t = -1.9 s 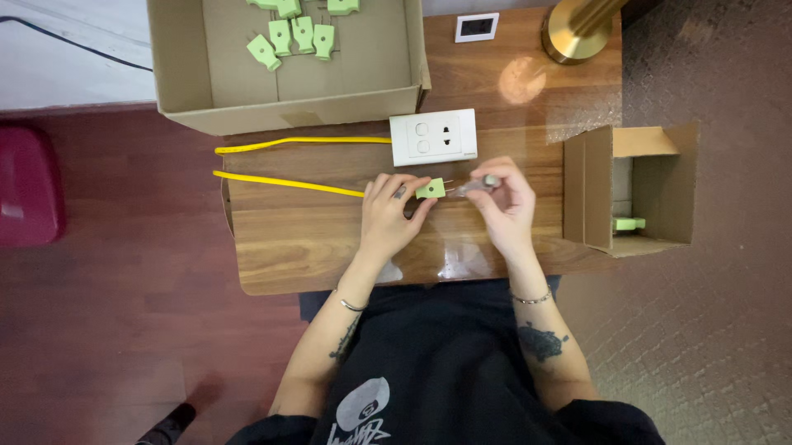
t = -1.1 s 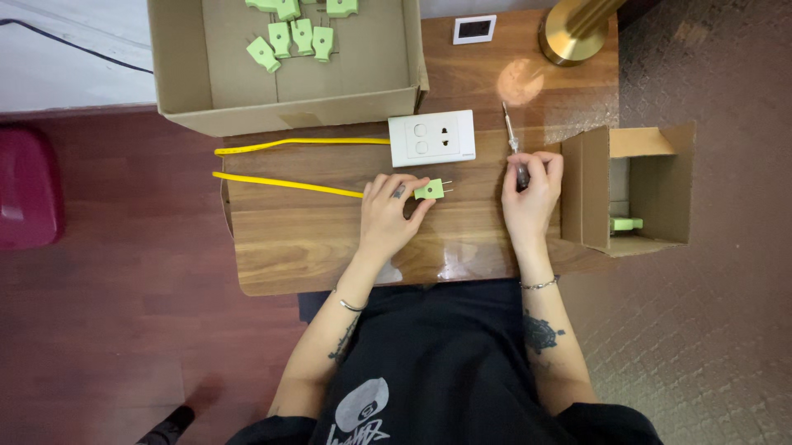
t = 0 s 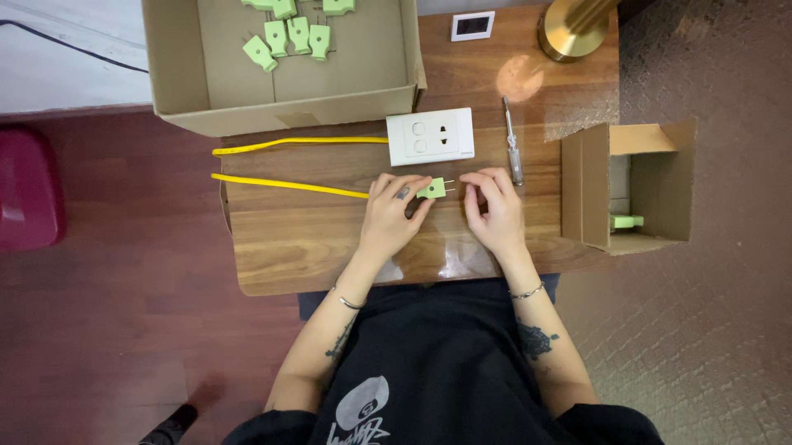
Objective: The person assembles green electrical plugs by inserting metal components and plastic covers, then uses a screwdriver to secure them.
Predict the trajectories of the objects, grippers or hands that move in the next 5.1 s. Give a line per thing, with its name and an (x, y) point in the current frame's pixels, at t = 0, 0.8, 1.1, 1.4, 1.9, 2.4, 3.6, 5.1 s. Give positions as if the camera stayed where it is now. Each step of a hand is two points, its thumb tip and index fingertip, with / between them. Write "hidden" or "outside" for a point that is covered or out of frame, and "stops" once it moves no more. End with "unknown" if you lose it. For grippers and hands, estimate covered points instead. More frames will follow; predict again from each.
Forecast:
green plug cover: (432, 188) (433, 205) (434, 205) (433, 205) (431, 204) (433, 203) (446, 182) (445, 182)
green plug base: (432, 190) (433, 207) stops
metal plug prong: (449, 182) (450, 198) hidden hidden hidden hidden (452, 203) (453, 203)
metal plug prong: (449, 190) (450, 207) stops
left hand: (431, 201)/(431, 181) (428, 217)/(432, 199) (430, 214)/(434, 197) (431, 214)/(431, 194) (420, 215)/(419, 197) (412, 210)/(413, 207) stops
right hand: (472, 187)/(462, 181) (462, 197)/(456, 182) (440, 216)/(441, 195) (439, 214)/(439, 196) (440, 214)/(440, 196) (440, 216)/(438, 193) (458, 187)/(451, 177) (459, 187)/(451, 179)

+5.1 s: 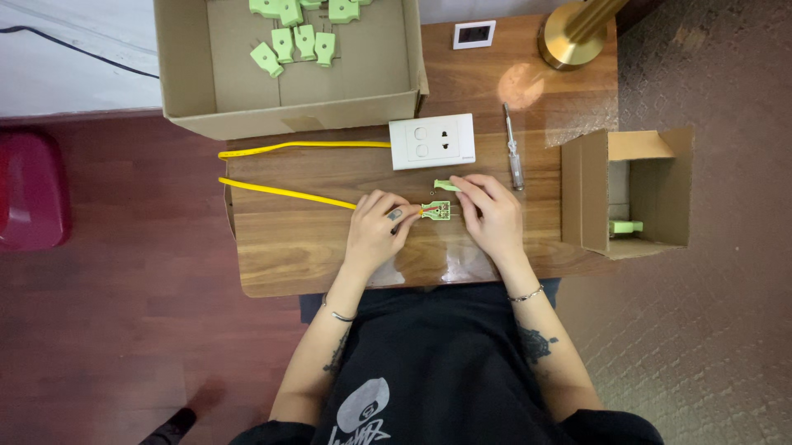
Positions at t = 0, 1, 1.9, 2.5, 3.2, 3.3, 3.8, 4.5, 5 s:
right hand: (460, 191)/(452, 183) (461, 197)/(456, 193) (453, 204)/(451, 204) (465, 199)/(462, 198) (466, 200)/(465, 200) (460, 205)/(460, 203) (451, 216)/(455, 212) stops

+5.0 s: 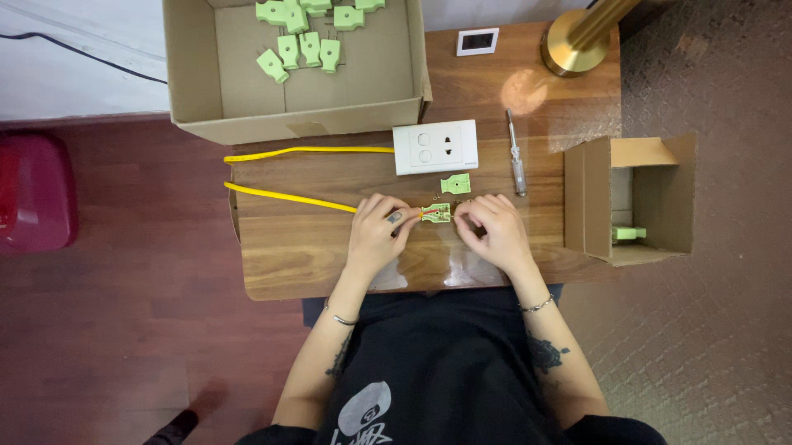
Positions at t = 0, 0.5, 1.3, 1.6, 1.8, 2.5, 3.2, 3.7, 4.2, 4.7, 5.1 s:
left hand: (417, 215)/(419, 214) (416, 215)/(419, 214) (414, 220)/(418, 216) (398, 226)/(413, 219) (396, 224)/(414, 219) (407, 202)/(421, 194) (419, 190)/(430, 186) (408, 190)/(420, 186) (408, 189)/(417, 188) (434, 222)/(432, 205) (435, 224)/(434, 205)
right hand: (457, 221)/(458, 219) (465, 216)/(468, 211) (445, 223)/(446, 206) (445, 224)/(446, 205) (445, 222)/(446, 204) (445, 223)/(446, 205) (447, 223)/(447, 205) (447, 223)/(447, 205) (446, 223)/(447, 205) (450, 220)/(450, 203) (464, 213)/(463, 209)

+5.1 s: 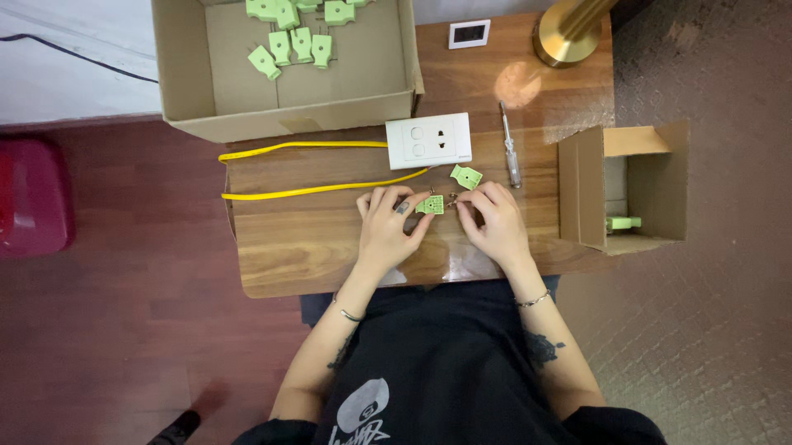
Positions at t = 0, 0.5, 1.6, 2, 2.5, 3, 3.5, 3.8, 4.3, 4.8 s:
right hand: (459, 206)/(458, 202) (456, 207)/(454, 204) (446, 208)/(444, 209) (450, 208)/(444, 209) (452, 210)/(445, 211) (463, 196)/(459, 194) (461, 196)/(462, 196) (452, 198)/(455, 199) (453, 200)/(449, 203) (457, 204)/(451, 206)

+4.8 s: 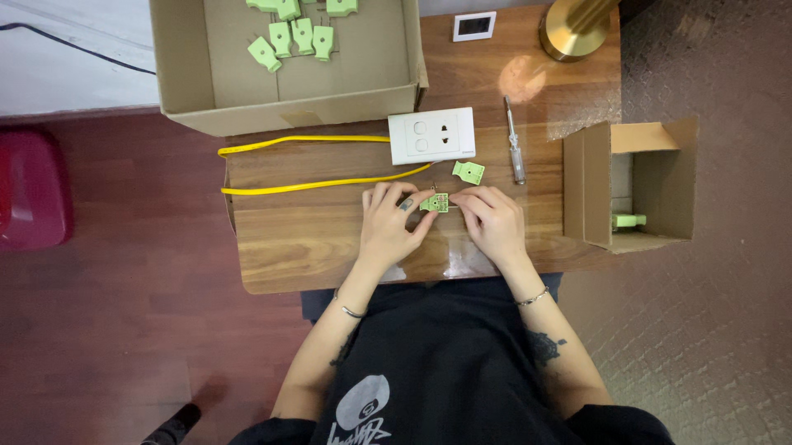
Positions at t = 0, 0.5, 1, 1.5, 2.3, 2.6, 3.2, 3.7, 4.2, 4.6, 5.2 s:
green plug cover: (469, 172) (469, 172) (469, 172) (469, 172) (463, 182) (465, 178) (466, 179) (440, 198) (434, 204) stops
right hand: (461, 200)/(454, 203) (446, 203)/(445, 199) (446, 205)/(443, 202) (452, 202)/(450, 195) (476, 186)/(471, 176) (472, 182)/(472, 169) (465, 190)/(476, 169) (444, 208)/(445, 187) (440, 213)/(440, 194) stops

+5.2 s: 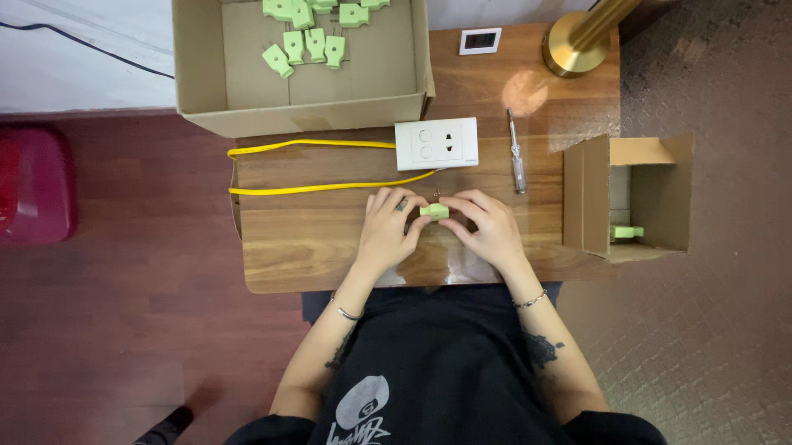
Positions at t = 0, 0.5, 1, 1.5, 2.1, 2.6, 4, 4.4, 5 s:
left hand: (431, 218)/(426, 208) (427, 218)/(426, 211) (417, 207)/(429, 201) (413, 209)/(422, 201) (415, 202)/(414, 201) (410, 203)/(411, 199) unknown

